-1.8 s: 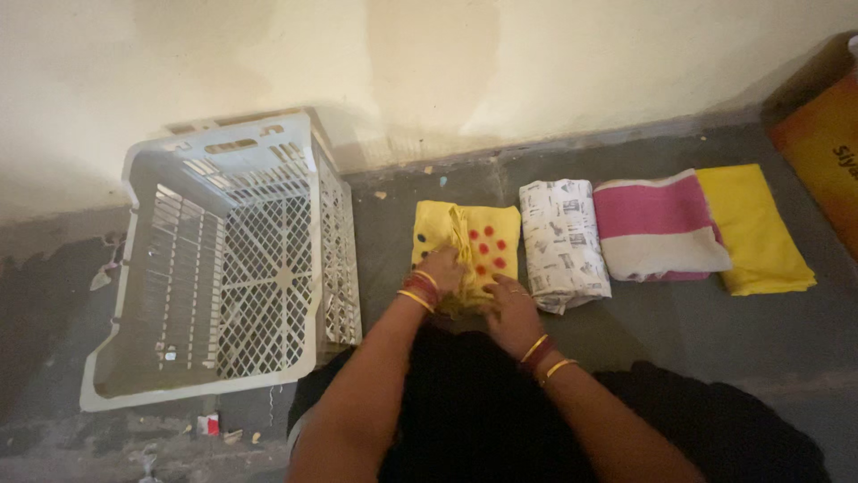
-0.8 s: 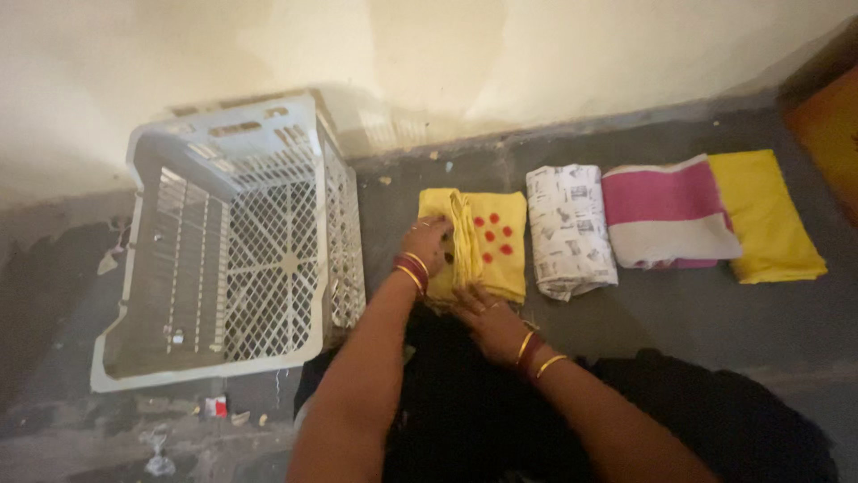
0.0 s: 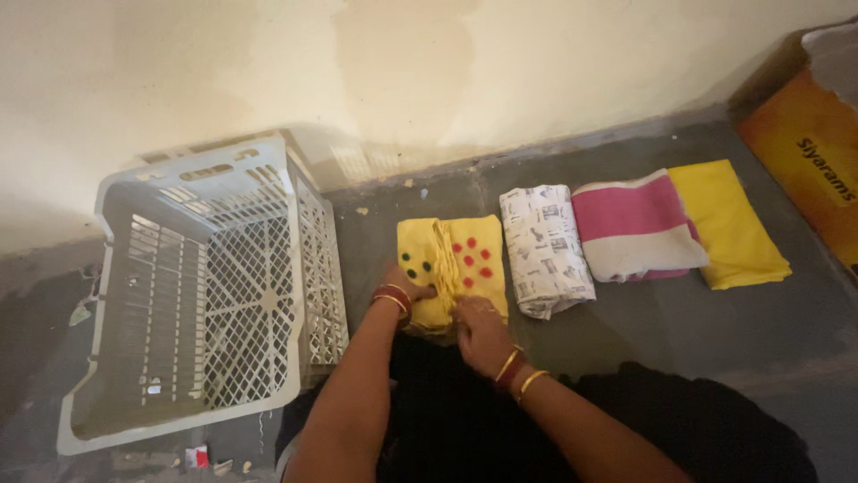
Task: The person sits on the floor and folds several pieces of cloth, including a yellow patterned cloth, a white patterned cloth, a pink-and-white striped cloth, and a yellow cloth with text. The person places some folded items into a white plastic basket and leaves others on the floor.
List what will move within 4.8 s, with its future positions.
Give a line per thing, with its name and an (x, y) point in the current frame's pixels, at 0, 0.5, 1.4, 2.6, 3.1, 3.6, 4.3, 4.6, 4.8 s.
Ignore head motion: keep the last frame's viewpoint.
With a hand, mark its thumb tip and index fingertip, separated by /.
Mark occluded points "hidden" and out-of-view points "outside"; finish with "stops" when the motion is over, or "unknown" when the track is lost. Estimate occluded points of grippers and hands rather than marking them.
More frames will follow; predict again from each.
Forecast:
yellow cloth with red and dark dots: (450, 271) (461, 263) (471, 272) (478, 259) (471, 282) (462, 287) stops
left hand: (434, 295)/(408, 273) (444, 285)/(425, 243) (467, 297)/(468, 259) (453, 265)/(449, 250) (450, 327)/(441, 303) (473, 359)/(478, 330) (293, 386)/(269, 369) stops
right hand: (460, 322)/(452, 308) (450, 288)/(449, 273) (475, 281)/(487, 239) (457, 313)/(467, 261) (488, 314)/(491, 291) (509, 400)/(512, 383) (499, 401)/(493, 381) stops

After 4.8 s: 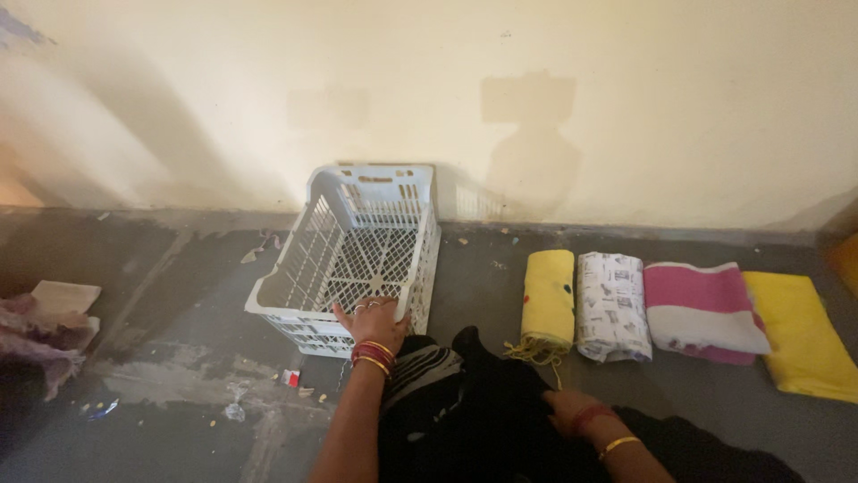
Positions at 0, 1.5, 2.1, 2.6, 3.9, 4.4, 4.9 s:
yellow cloth with red and dark dots: (548, 301) (566, 294) (525, 300) (522, 300) (349, 300) stops
white printed cloth: (613, 306) (613, 306) (613, 306) (613, 306) (613, 306) (611, 301) (427, 187)
left hand: (407, 320)/(395, 304) (590, 360)/(605, 321) (505, 308)/(498, 300) (510, 304)/(502, 283) (557, 322)/(561, 284) (601, 336)/(611, 318) (418, 216)/(406, 200)
right hand: (551, 418)/(546, 401) (534, 423)/(532, 423) (539, 434)/(531, 421) (543, 427)/(535, 418) (537, 425)/(529, 416) (532, 426)/(523, 414) (549, 434)/(537, 419)

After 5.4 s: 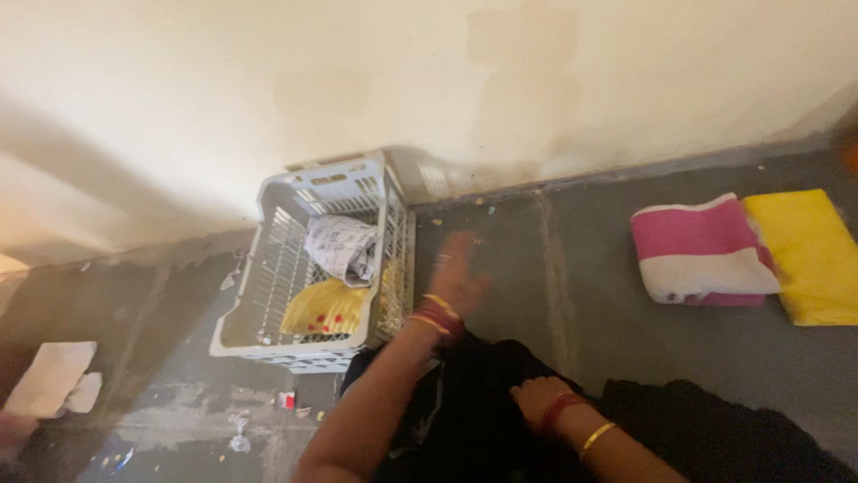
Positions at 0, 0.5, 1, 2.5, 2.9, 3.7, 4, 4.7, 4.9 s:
pink-and-white striped cloth: (701, 251) (700, 235) (680, 248) (340, 257) stops
yellow collared shirt with text: (806, 256) (806, 256) (806, 256) (806, 256) (806, 256) (729, 277) (551, 352) (312, 261) (303, 291)
left hand: (488, 278)/(472, 233) (657, 288)/(698, 258) (652, 258)/(660, 240) (529, 367)/(524, 349) (528, 394)/(543, 387) (552, 346)/(550, 330) (532, 307)/(547, 309) (251, 247)/(216, 238) (274, 291)/(248, 277)
right hand: (527, 414)/(518, 401) (494, 421)/(482, 401) (522, 425)/(510, 408) (563, 370)/(556, 357) (727, 268)/(752, 264) (669, 288)/(684, 282) (561, 358)/(553, 336) (591, 367)/(590, 351) (588, 367)/(587, 349)

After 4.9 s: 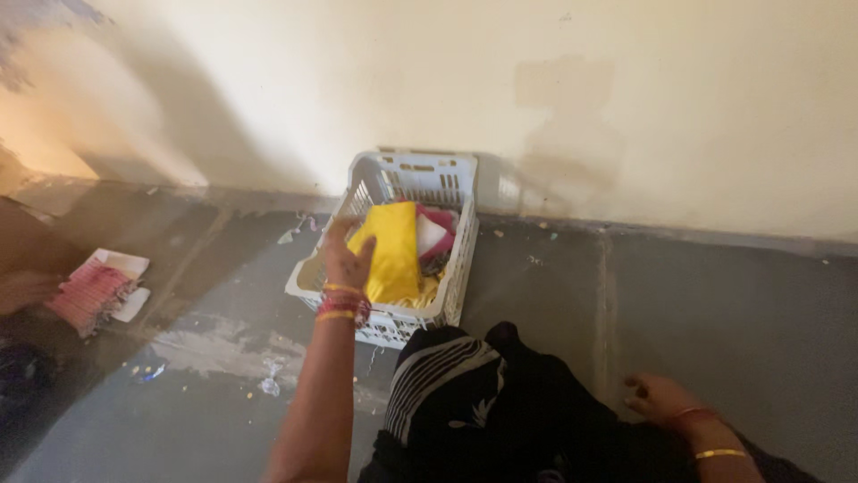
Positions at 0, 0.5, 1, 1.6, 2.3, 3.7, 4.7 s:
yellow collared shirt with text: (387, 251) (380, 265) (380, 265) (385, 273) (394, 255) (400, 260) (599, 91)
left hand: (373, 241)/(356, 222) (410, 310)/(412, 306) (427, 324)/(409, 307) (406, 248)/(385, 235) (361, 217)/(354, 211) (392, 246)/(370, 242) (517, 50)/outside
right hand: (629, 400)/(629, 384) (627, 409)/(629, 392) (624, 410)/(623, 394) (608, 406)/(608, 394) (610, 416)/(610, 406) (604, 409)/(606, 403) (601, 411)/(598, 403)

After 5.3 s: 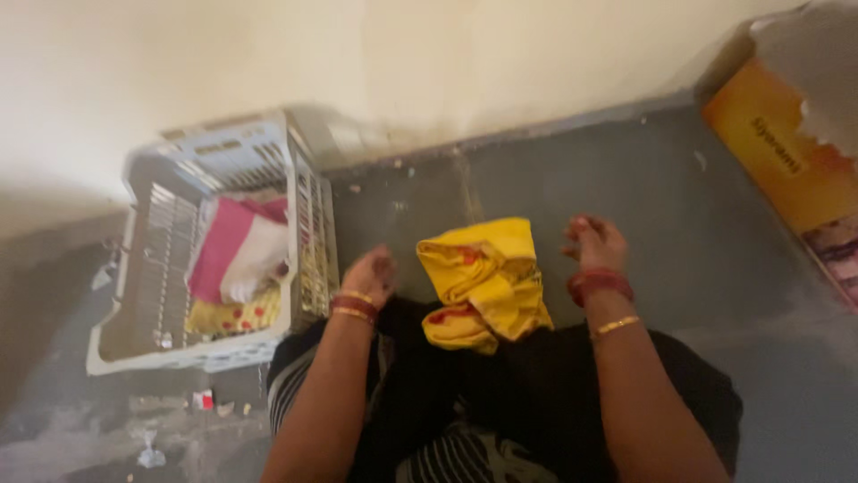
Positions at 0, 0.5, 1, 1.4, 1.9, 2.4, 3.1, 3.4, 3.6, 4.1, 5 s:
yellow collared shirt with text: (484, 282) (474, 273) (474, 278) (457, 276) (440, 268) (489, 270) (489, 282) (489, 272) (478, 272) (481, 225) (471, 259)
left hand: (382, 251)/(385, 245) (434, 248)/(436, 242) (449, 261)/(434, 216) (404, 222)/(406, 216) (347, 212)/(363, 207) (406, 224)/(415, 219) (424, 280)/(443, 266) (435, 288)/(437, 261) (410, 249)/(410, 233) (336, 191)/(332, 171) (377, 266)/(365, 259)
right hand: (580, 222)/(579, 219) (515, 252)/(516, 247) (499, 240)/(494, 237) (488, 263)/(495, 257) (515, 264)/(513, 262) (625, 209)/(630, 203) (499, 268)/(484, 237) (533, 225)/(530, 220) (525, 246)/(527, 234) (629, 167)/(634, 138) (544, 265)/(544, 255)

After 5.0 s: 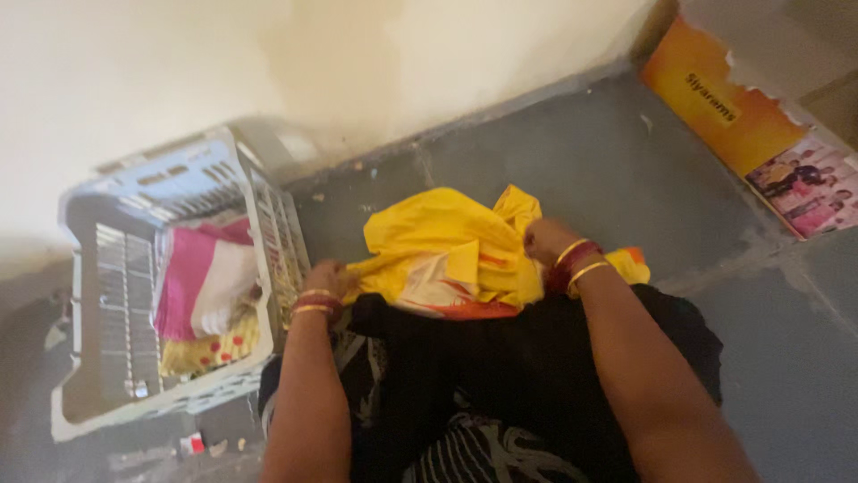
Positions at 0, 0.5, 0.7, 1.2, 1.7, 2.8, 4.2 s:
left hand: (360, 277)/(347, 272) (441, 277)/(452, 256) (413, 264)/(419, 252) (417, 277)/(422, 271) (356, 257)/(343, 240) (417, 265)/(401, 245) (415, 250)/(407, 243)
right hand: (526, 255)/(525, 244) (541, 262)/(531, 254) (545, 234)/(544, 221) (540, 259)/(532, 246) (533, 228)/(525, 212) (492, 246)/(490, 230) (490, 231)/(494, 225)

